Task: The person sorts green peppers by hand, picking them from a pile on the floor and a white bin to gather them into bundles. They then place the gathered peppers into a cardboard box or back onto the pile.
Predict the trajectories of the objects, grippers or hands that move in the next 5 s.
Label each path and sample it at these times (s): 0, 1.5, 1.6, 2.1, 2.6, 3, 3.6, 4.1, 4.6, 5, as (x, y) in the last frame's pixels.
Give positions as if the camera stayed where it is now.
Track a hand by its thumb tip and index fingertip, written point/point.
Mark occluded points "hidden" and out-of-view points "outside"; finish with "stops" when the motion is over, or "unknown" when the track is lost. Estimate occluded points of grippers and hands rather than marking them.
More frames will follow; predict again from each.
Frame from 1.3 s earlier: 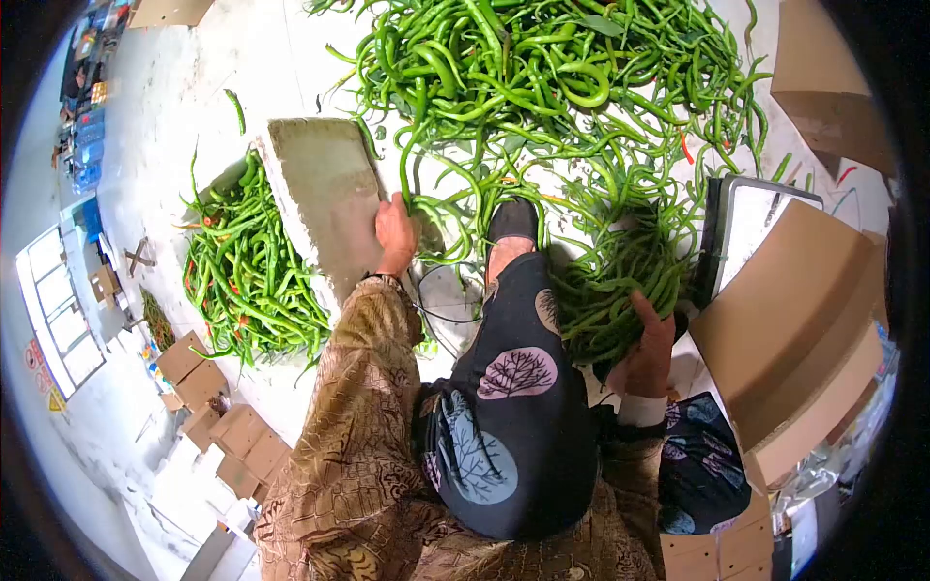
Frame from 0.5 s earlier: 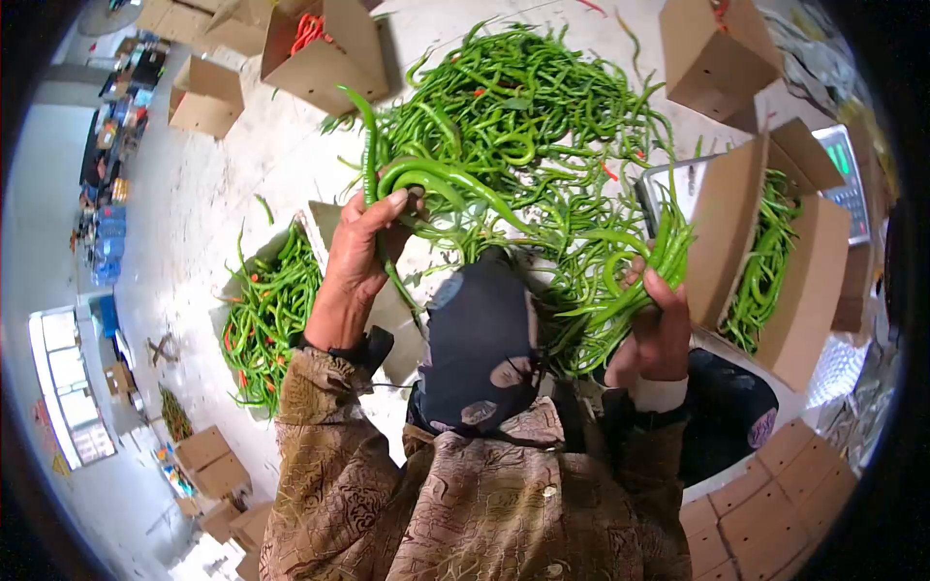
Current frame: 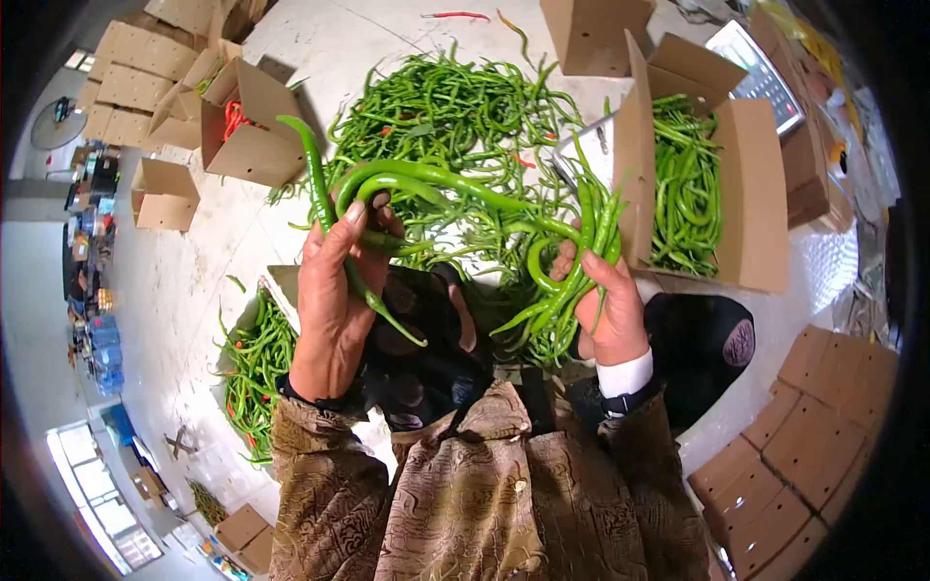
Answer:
bunch of long green peppers: (363, 189) (498, 258) (541, 270) (504, 254) (510, 260) (525, 255) (606, 215) (765, 139) (722, 160) (701, 159)
handful of green peppers: (578, 261) (589, 295) (583, 261) hidden hidden hidden hidden hidden hidden hidden
left hand: (357, 209)/(362, 175) (533, 305)/(493, 236) (570, 325)/(511, 239) (506, 278)/(504, 241) (461, 293)/(503, 266) (480, 279)/(525, 250) (541, 237)/(595, 226) (751, 109)/(765, 123) (690, 150)/(691, 105) (677, 202)/(682, 196)
right hand: (589, 255)/(577, 222) (593, 288)/(576, 250) (583, 283)/(563, 250) (578, 337)/(570, 299) (618, 292)/(600, 278) (616, 293)/(595, 272) (655, 295)/(640, 277) (621, 305)/(606, 299) (628, 296)/(611, 290) (620, 294)/(607, 287)

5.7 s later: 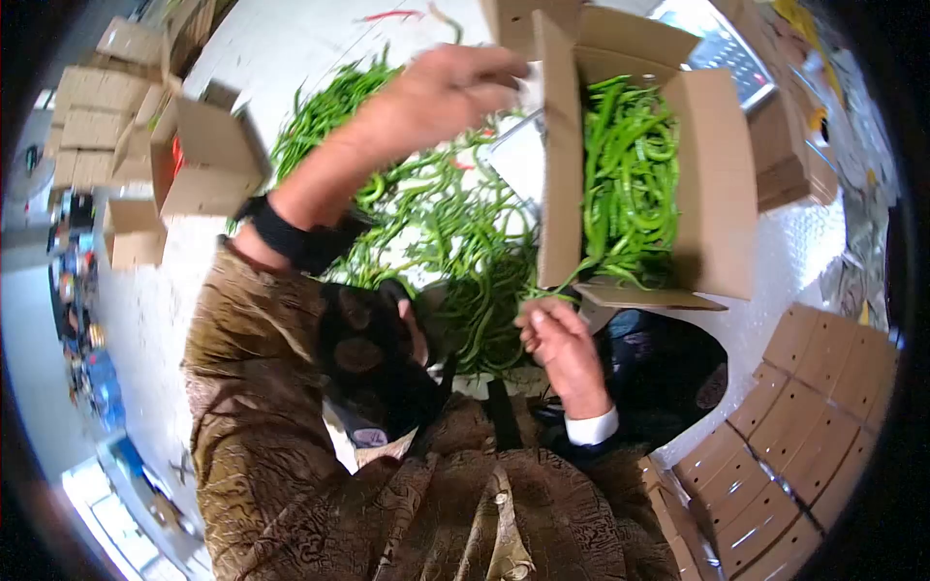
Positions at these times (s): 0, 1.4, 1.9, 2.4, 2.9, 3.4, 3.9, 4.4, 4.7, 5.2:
large bundle of thin green peppers: (487, 269) (490, 282) (487, 262) (464, 250) (422, 240) (322, 182) (160, 376) (247, 430) (245, 428) (239, 437)
left hand: (514, 115)/(515, 87) (474, 263)/(467, 213) (475, 301)/(467, 251) (455, 267)/(462, 243) (400, 253)/(418, 229) (258, 218)/(295, 174) (138, 409)/(144, 386) (225, 458)/(229, 460) (242, 441)/(218, 444) (241, 451)/(225, 451)
right hand: (537, 312)/(524, 305) (497, 302)/(500, 315) (489, 268)/(470, 273) (436, 280)/(451, 264) (465, 281)/(478, 264) (448, 328)/(452, 304) (457, 355)/(448, 332) (472, 348)/(467, 321) (458, 345)/(463, 313) (434, 341)/(425, 332)

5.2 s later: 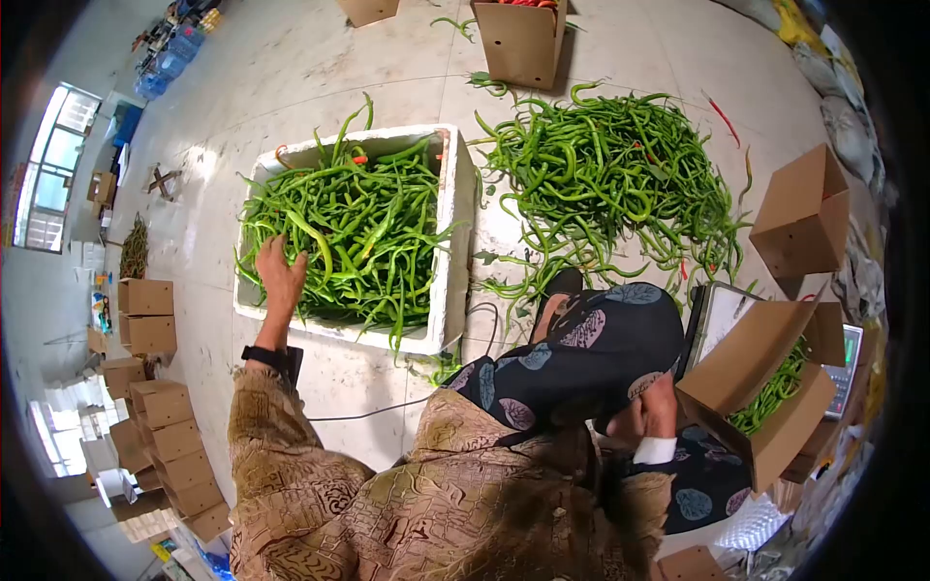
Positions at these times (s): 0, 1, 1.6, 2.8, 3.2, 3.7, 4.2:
single green pepper: hidden hidden hidden hidden (642, 183) (658, 140) (491, 99)
left hand: (306, 253)/(285, 233) (611, 289)/(632, 274) (558, 148)/(544, 137) (628, 155)/(635, 145) (639, 188)/(639, 176) (666, 157)/(661, 152) (486, 120)/(492, 123)
right hand: (641, 370)/(635, 356) (671, 333)/(688, 326) (606, 373)/(607, 371) (641, 302)/(633, 302) (639, 310)/(633, 307) (639, 318)/(632, 314) (633, 340)/(626, 338)

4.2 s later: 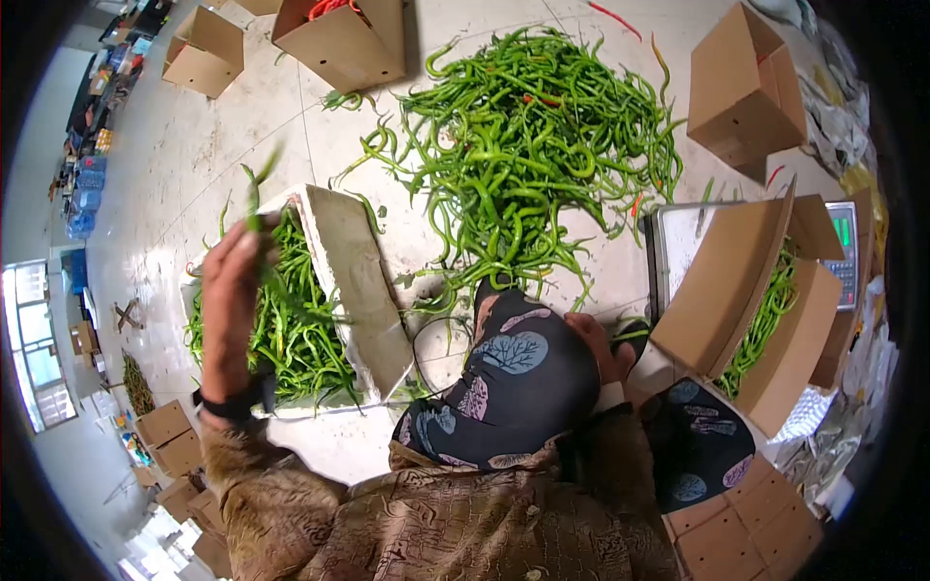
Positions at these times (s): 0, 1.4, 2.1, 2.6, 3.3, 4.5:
bunch of curled green peppers: hidden (545, 155) (540, 111) (542, 62) (699, 256) (640, 289)
left hand: (254, 240)/(274, 223) (513, 147)/(523, 120) (521, 78)/(510, 51) (455, 10)/(463, 3) (621, 201)/(614, 163) (580, 224)/(596, 222)
right hand: (573, 324)/(567, 321) (580, 305)/(573, 300) (585, 308)/(577, 301) (620, 316)/(611, 302) (784, 275)/(803, 253) (705, 387)/(696, 358)

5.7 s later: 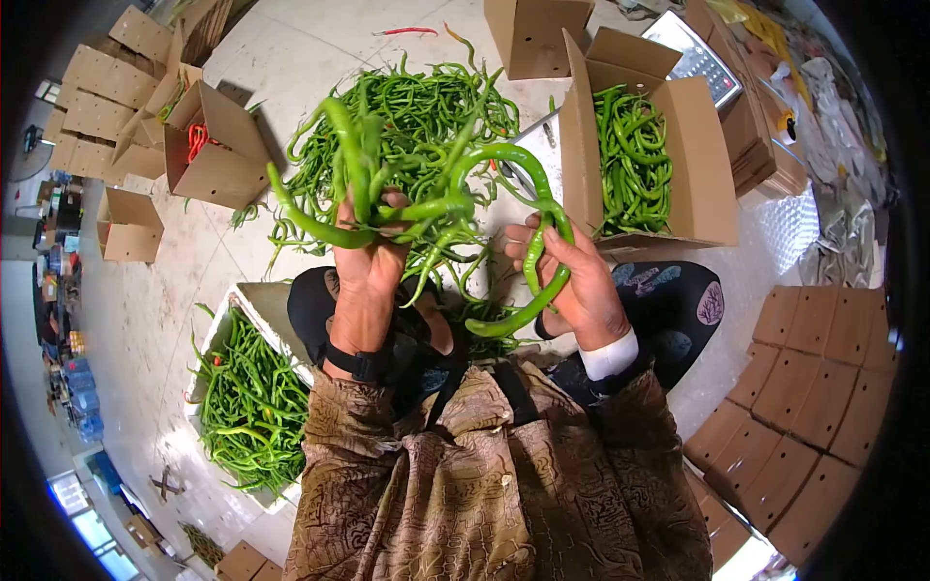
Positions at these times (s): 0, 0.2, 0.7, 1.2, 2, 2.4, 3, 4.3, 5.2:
bunch of curled green peppers: (381, 196) (404, 198) (409, 186) (435, 184) (471, 202) (471, 213) (471, 201) (463, 211) (409, 208)
pair of long curved green peppers: (538, 235) (508, 258) (562, 215) (553, 244) (536, 259) (525, 270) (562, 260) hidden hidden
left hand: (354, 184)/(376, 172) (385, 186)/(404, 181) (385, 189)/(399, 182) (391, 190)/(405, 175) (433, 197)/(436, 184) (442, 206)/(444, 185) (434, 201)/(442, 187) (437, 218)/(443, 211) (391, 209)/(392, 185)
right hand: (549, 227)/(525, 213) (513, 245)/(499, 232) (578, 205)/(555, 194) (551, 218)/(530, 211) (533, 221)/(518, 209) (536, 215)/(528, 201) (553, 191)/(544, 182) (638, 129)/(645, 95) (308, 369)/(280, 330)

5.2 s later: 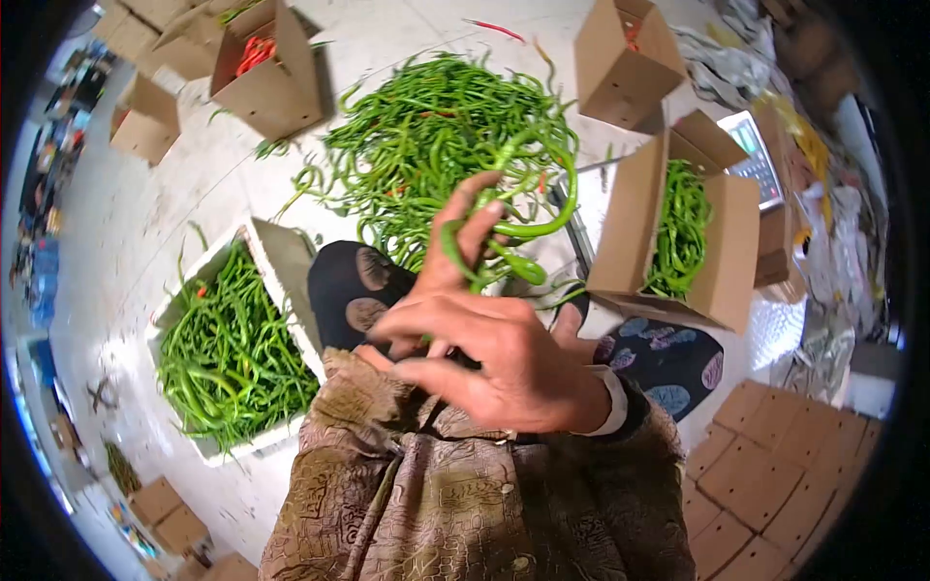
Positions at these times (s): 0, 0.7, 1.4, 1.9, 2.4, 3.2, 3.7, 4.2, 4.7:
bunch of curled green peppers: (516, 211) (547, 265) (557, 261) (564, 258) (556, 278) (609, 265) (597, 247) (644, 257) (716, 245)
left hand: (504, 206)/(501, 181) (565, 251)/(542, 185) (555, 227)/(549, 216) (548, 221)/(538, 195) (566, 223)/(562, 195) (507, 225)/(499, 189) (545, 314)/(557, 299) (229, 353)/(217, 332) (357, 279)/(356, 265)
right hand: (414, 359)/(394, 305) (581, 276)/(566, 254) (581, 249)/(578, 235) (584, 241)/(576, 228) (570, 263)/(555, 246) (635, 265)/(611, 234) (645, 246)/(603, 215) (665, 255)/(633, 223) (707, 262)/(703, 229)

